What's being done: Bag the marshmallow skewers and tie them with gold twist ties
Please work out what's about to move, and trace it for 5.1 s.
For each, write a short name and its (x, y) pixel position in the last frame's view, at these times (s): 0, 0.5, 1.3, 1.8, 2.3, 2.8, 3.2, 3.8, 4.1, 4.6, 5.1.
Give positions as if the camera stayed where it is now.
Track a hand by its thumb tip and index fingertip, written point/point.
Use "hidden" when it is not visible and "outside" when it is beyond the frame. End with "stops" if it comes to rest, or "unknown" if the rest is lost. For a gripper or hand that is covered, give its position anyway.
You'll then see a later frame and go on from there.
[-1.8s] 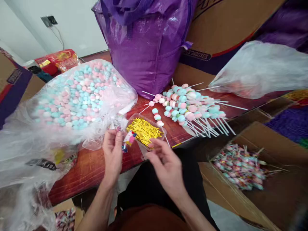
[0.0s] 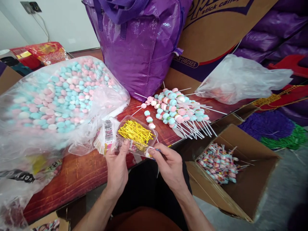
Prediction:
clear printed candy bag: (136, 148) (137, 137) (126, 131) (123, 134) (122, 136) (126, 136) (125, 136) (129, 138) (123, 137) (114, 138) (107, 133)
marshmallow skewer: (150, 119) (150, 119) (156, 135) (150, 146) (147, 148) (142, 144) (137, 143) (132, 141) (124, 139) (114, 139) (105, 135)
left hand: (129, 140)/(125, 136) (126, 130)/(124, 136) (115, 127)/(115, 131) (114, 128)/(113, 130) (116, 129)/(115, 130) (115, 128)/(116, 130) (124, 130)/(126, 130) (130, 135)/(133, 135) (130, 140)/(131, 138) (126, 149)/(131, 143) (112, 144)/(112, 146)
right hand: (151, 148)/(152, 159) (162, 133)/(160, 138) (175, 149)/(171, 149) (171, 152)/(168, 154) (167, 153)/(164, 157) (160, 152)/(158, 158) (153, 154)/(152, 162) (145, 156)/(146, 166) (138, 154)/(136, 161) (128, 152)/(127, 164) (132, 133)/(130, 134)

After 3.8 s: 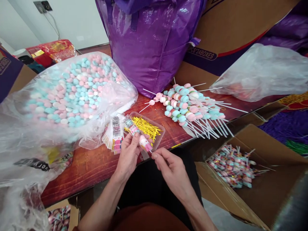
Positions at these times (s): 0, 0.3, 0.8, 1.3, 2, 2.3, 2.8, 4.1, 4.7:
clear printed candy bag: (137, 134) (131, 133) (122, 134) (115, 129) (141, 126) (146, 126) (148, 129) (142, 140) (170, 141)
marshmallow skewer: (140, 137) (132, 135) (123, 135) (114, 130) (139, 127) (145, 127) (147, 129) (141, 140) (169, 142)
gold twist tie: hidden hidden hidden hidden (137, 139) (142, 141) (144, 144) (138, 143) (173, 162)
left hand: (138, 131)/(140, 132) (138, 136)/(139, 134) (135, 145)/(138, 140) (120, 140)/(120, 141) (135, 137)/(132, 138) (140, 138)/(139, 142) (142, 141)/(143, 143) (130, 141)/(142, 151) (134, 145)/(138, 144)
right hand: (153, 153)/(154, 163) (146, 151)/(144, 158) (136, 148)/(134, 160) (140, 130)/(137, 131) (142, 140)/(141, 144) (143, 140)/(144, 145) (148, 143)/(150, 149) (149, 145)/(142, 147) (176, 164)/(171, 165)

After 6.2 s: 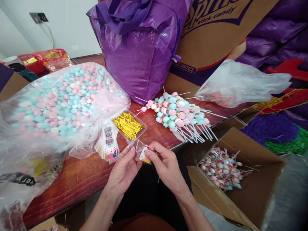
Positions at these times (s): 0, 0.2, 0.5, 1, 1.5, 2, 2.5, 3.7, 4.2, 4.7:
clear printed candy bag: (139, 151) (135, 150) (130, 145) (119, 138) (120, 133) (126, 138) (122, 139) (124, 139) (125, 139) (122, 139)
marshmallow skewer: hidden hidden hidden hidden (149, 119) (156, 134) (151, 140) (140, 142) (140, 142) (135, 144)
left hand: (136, 147)/(136, 144) (135, 144)/(136, 148) (128, 139)/(124, 140) (113, 133)/(112, 137) (114, 132)/(116, 135) (122, 133)/(122, 137) (119, 135)/(120, 137) (120, 134)/(121, 135) (118, 135)/(120, 137) (123, 135)/(125, 137)
right hand: (145, 150)/(147, 159) (148, 146)/(153, 159) (142, 142)/(151, 154) (144, 101)/(142, 102) (173, 115)/(175, 116) (184, 133)/(184, 133) (174, 139)/(175, 135) (162, 148)/(163, 145) (162, 147)/(162, 147) (152, 157)/(152, 157)

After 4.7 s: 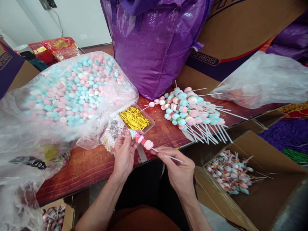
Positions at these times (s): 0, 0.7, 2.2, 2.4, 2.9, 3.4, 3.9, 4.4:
clear printed candy bag: (129, 133) (131, 132) (117, 133) (102, 130) (116, 126) (115, 124) (131, 125) (134, 131)
marshmallow skewer: (142, 140) (137, 137) (119, 135) (103, 131) (116, 127) (115, 125) (131, 127) (134, 131)
gold twist tie: hidden hidden hidden hidden hidden (132, 124) (129, 141) (131, 147)
left hand: (130, 129)/(132, 132) (136, 132)/(138, 134) (129, 144)/(133, 140) (113, 141)/(118, 137) (114, 136)/(123, 136) (118, 134)/(117, 138) (129, 142)/(128, 142) (131, 144)/(126, 149)
right hand: (159, 154)/(159, 154) (151, 154)/(150, 159) (132, 145)/(129, 154) (122, 144)/(124, 158) (144, 114)/(142, 115) (133, 124)/(131, 124) (131, 140)/(132, 145) (133, 146)/(135, 150)

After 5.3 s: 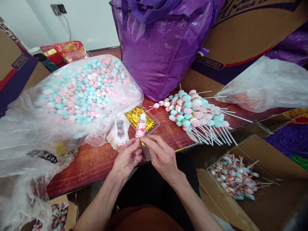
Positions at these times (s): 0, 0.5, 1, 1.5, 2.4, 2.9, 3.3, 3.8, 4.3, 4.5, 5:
clear printed candy bag: (141, 126) (150, 126) (172, 143) hidden hidden hidden hidden hidden hidden hidden hidden
marshmallow skewer: (141, 127) (149, 127) (172, 144) hidden hidden hidden hidden hidden hidden hidden hidden
gold twist tie: (142, 143) (149, 139) (167, 154) hidden hidden hidden hidden hidden hidden hidden hidden
clear printed candy bag: hidden hidden hidden (123, 134) (139, 143) (141, 139) (135, 132) (133, 130) (135, 132) (135, 133) (134, 134)
marshmallow skewer: hidden hidden hidden hidden hidden hidden hidden (173, 121) (167, 137) (166, 137) (165, 138)
left hand: (143, 141)/(140, 140) (146, 141)/(143, 140) (165, 152)/(163, 155) (129, 139)/(129, 134) (135, 143)/(137, 141) (141, 135)/(135, 135) (131, 127)/(127, 130) (125, 128)/(127, 131) (129, 129)/(130, 131) (130, 129)/(130, 132) (130, 128)/(127, 130)
right hand: (151, 146)/(139, 141) (151, 141)/(145, 145) (183, 158)/(174, 163) (234, 170)/(225, 172) (146, 143)/(147, 149) (154, 141)/(158, 154) (190, 101)/(192, 100) (205, 132)/(201, 135) (202, 149)/(197, 149) (201, 149)/(196, 148) (198, 150)/(193, 148)

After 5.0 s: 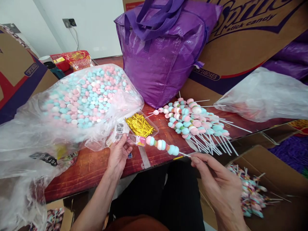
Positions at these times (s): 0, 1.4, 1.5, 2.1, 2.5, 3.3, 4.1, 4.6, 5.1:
marshmallow skewer: (162, 145) (153, 148) (153, 149) (155, 148) (155, 148) (148, 152) (145, 147) (144, 150) (140, 148)
left hand: (128, 134)/(126, 136) (124, 132)/(123, 136) (124, 132)/(124, 136) (125, 132)/(125, 136) (124, 133)/(125, 137) (124, 132)/(124, 136) (137, 136)/(134, 135) (137, 137)/(139, 140) (136, 136)/(137, 138)
right hand: (194, 158)/(189, 156) (181, 162)/(177, 164) (181, 162)/(177, 164) (180, 163)/(176, 164) (178, 162)/(174, 165) (172, 168)/(169, 168) (164, 167)/(161, 165) (159, 167)/(156, 176) (154, 171)/(150, 172)

